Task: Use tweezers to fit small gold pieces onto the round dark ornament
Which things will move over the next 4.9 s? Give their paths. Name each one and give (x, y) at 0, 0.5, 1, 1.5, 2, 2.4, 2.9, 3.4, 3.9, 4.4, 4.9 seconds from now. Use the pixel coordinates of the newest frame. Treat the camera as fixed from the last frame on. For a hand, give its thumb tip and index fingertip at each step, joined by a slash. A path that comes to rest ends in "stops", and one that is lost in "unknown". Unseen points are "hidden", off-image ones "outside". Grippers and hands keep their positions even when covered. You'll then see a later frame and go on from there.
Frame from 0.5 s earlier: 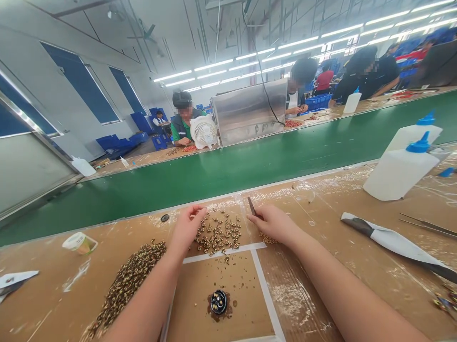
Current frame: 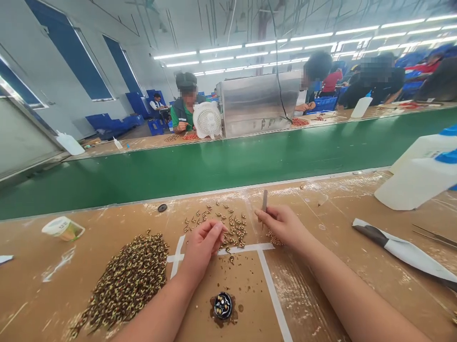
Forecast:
metal tweezers: (264, 209) (263, 232) (257, 224) (264, 230) (277, 269) (276, 270) (272, 258) (274, 265) (274, 267) (265, 229) (263, 232)
small brown and gold ornament piece: hidden (238, 240) (236, 247) (237, 249) (232, 251) (234, 251) (235, 247) (234, 248) (234, 249) (237, 245) (239, 251)
left hand: (224, 224)/(227, 234) (237, 234)/(238, 251) (236, 243)/(233, 256) (236, 250)/(233, 256) (228, 252)/(229, 255) (229, 251)/(230, 253) (230, 250)/(229, 252) (230, 248)/(228, 253) (230, 250)/(228, 252) (233, 244)/(233, 252) (237, 249)/(234, 257)
right hand: (256, 211)/(264, 226) (245, 233)/(243, 245) (250, 223)/(246, 237) (251, 234)/(244, 243) (250, 272)/(239, 260) (248, 272)/(237, 260) (249, 259)/(241, 254) (246, 268)/(237, 258) (248, 265)/(238, 258) (248, 231)/(248, 250) (246, 233)/(247, 253)

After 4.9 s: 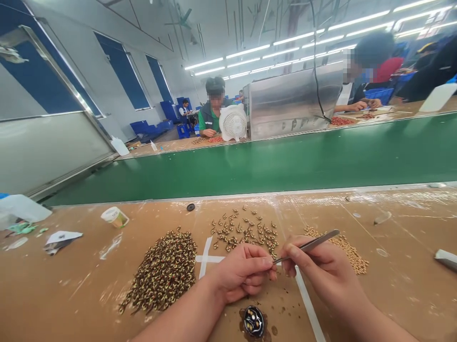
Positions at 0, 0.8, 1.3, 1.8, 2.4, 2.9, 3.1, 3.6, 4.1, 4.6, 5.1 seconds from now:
metal tweezers: (306, 247) (297, 247) (276, 264) (264, 278) (265, 280) (283, 264) (298, 239) (295, 237) (302, 234) (304, 236) (305, 238)
small brown and gold ornament piece: hidden hidden hidden (217, 217) (249, 224) (257, 229) (270, 241) (276, 253) stops
left hand: (273, 261)/(267, 268) (171, 227)/(178, 226) (178, 229)/(178, 233) (215, 217)/(213, 219) (247, 224)/(248, 223) (256, 231)/(257, 228) (269, 245)/(269, 242) (276, 255)/(273, 241) (276, 256)/(271, 240) (275, 256)/(269, 245) (274, 256)/(266, 249)
right hand: (286, 245)/(286, 268) (282, 243)/(278, 262) (263, 266)/(269, 287) (248, 286)/(266, 311) (248, 289)/(266, 314) (267, 265)/(274, 290) (293, 229)/(294, 250) (289, 225)/(290, 243) (288, 228)/(288, 245) (288, 231)/(288, 250) (288, 233)/(287, 254)

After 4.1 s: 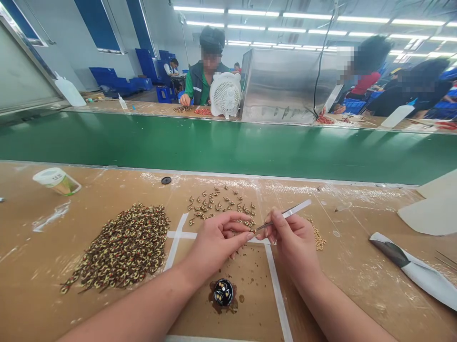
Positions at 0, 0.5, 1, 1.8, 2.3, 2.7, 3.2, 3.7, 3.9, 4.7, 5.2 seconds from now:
metal tweezers: (283, 216) (285, 218) (286, 220) (286, 222) (301, 201) (299, 197) (279, 204) (279, 207) (279, 226) (281, 222) (283, 225)
small brown and gold ornament piece: (254, 233) (253, 232) (252, 233) (251, 234) (226, 211) (218, 206) (235, 213) (247, 229) (253, 237) (242, 224) (244, 225)
left hand: (253, 235)/(250, 220) (252, 235)/(247, 225) (252, 235)/(245, 228) (249, 236)/(237, 235) (223, 214)/(223, 214) (214, 207)/(216, 204) (231, 216)/(232, 212) (248, 228)/(246, 242) (255, 235)/(249, 251) (244, 221)/(237, 235) (244, 223)/(240, 236)
right hand: (271, 209)/(266, 225) (271, 212)/(266, 230) (271, 214)/(265, 234) (267, 218)/(261, 234) (282, 196)/(276, 194) (287, 192)/(276, 204) (271, 209)/(289, 223) (269, 211)/(278, 230) (266, 228)/(266, 246) (260, 225)/(251, 224) (262, 225)/(255, 227)

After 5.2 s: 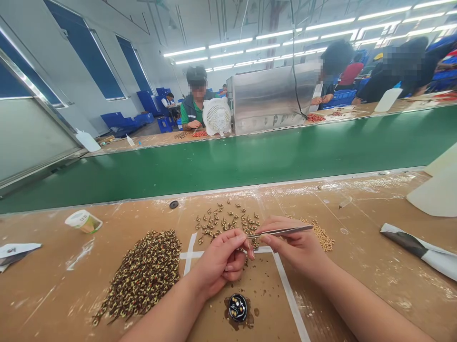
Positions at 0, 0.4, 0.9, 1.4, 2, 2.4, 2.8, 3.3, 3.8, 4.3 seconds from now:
metal tweezers: (280, 232) (281, 233) (281, 234) (270, 241) (260, 253) (259, 255) (255, 273) (257, 279) (258, 279) (284, 223)
small brown and gold ornament piece: hidden hidden hidden hidden hidden hidden (186, 218) (236, 217) (239, 219) (251, 230)
left hand: (246, 235)/(245, 248) (248, 235)/(246, 248) (246, 235)/(245, 248) (177, 220)/(181, 222) (148, 237)/(155, 237) (145, 238)/(151, 239) (185, 220)/(184, 220) (235, 221)/(234, 217) (239, 221)/(238, 214) (253, 233)/(252, 225)
right hand: (261, 235)/(255, 238) (261, 236)/(254, 239) (261, 234)/(256, 243) (252, 244)/(265, 267) (244, 259)/(252, 275) (243, 262)/(252, 277) (239, 288)/(250, 301) (241, 293)/(246, 306) (241, 294)/(248, 307) (268, 226)/(276, 248)

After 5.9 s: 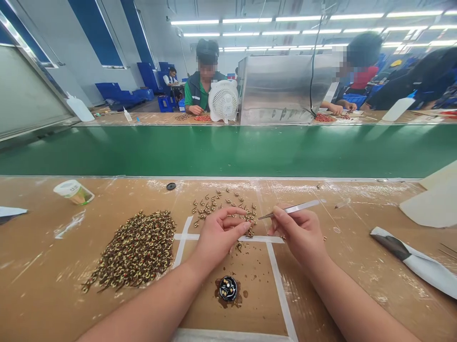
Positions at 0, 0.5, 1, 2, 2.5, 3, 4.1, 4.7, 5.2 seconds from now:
metal tweezers: (290, 210) (284, 212) (283, 213) (287, 220) (289, 219) (276, 211) (283, 209) (295, 223) (284, 235)
small brown and gold ornament piece: (250, 220) (252, 222) (252, 221) (251, 221) (252, 221) (237, 209) (238, 209) (255, 225) (252, 224)
left hand: (252, 221)/(246, 215) (254, 224)/(248, 216) (253, 222)/(247, 215) (251, 219)/(235, 219) (253, 220)/(238, 215) (238, 207)/(235, 211) (238, 208)/(236, 212) (255, 223)/(260, 236) (254, 222)/(257, 236)
right hand: (274, 208)/(279, 234) (268, 210)/(274, 233) (266, 210)/(271, 235) (267, 216)/(271, 241) (271, 214)/(274, 240) (265, 210)/(273, 226) (277, 216)/(291, 227) (275, 222)/(267, 226) (267, 234)/(259, 228)

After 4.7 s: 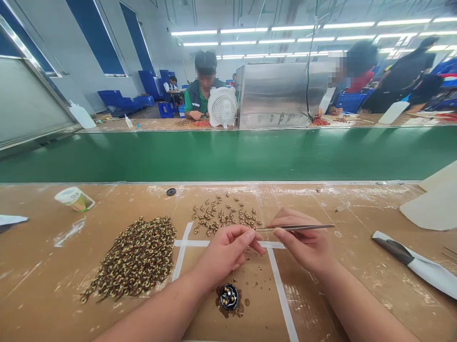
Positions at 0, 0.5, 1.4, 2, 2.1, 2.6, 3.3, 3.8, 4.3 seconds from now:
metal tweezers: (295, 228) (284, 241) (287, 222) (286, 226) (289, 227) (277, 232) (265, 239) (250, 277) (247, 281)
small brown and gold ornament piece: (255, 231) (252, 229) (256, 240) (254, 243) (256, 244) hidden hidden hidden hidden
left hand: (255, 229)/(260, 242) (254, 228)/(257, 242) (255, 240)/(254, 254) (255, 240)/(253, 256) (255, 240)/(255, 256) (179, 206)/(179, 209) (163, 220)/(164, 222) (167, 221)/(168, 222) (165, 221)/(168, 222)
right hand: (274, 228)/(267, 231) (268, 240)/(259, 234) (275, 225)/(270, 237) (271, 230)/(271, 245) (271, 229)/(275, 247) (261, 236)/(263, 254) (251, 244)/(253, 258) (234, 296)/(241, 307) (233, 296)/(237, 308)

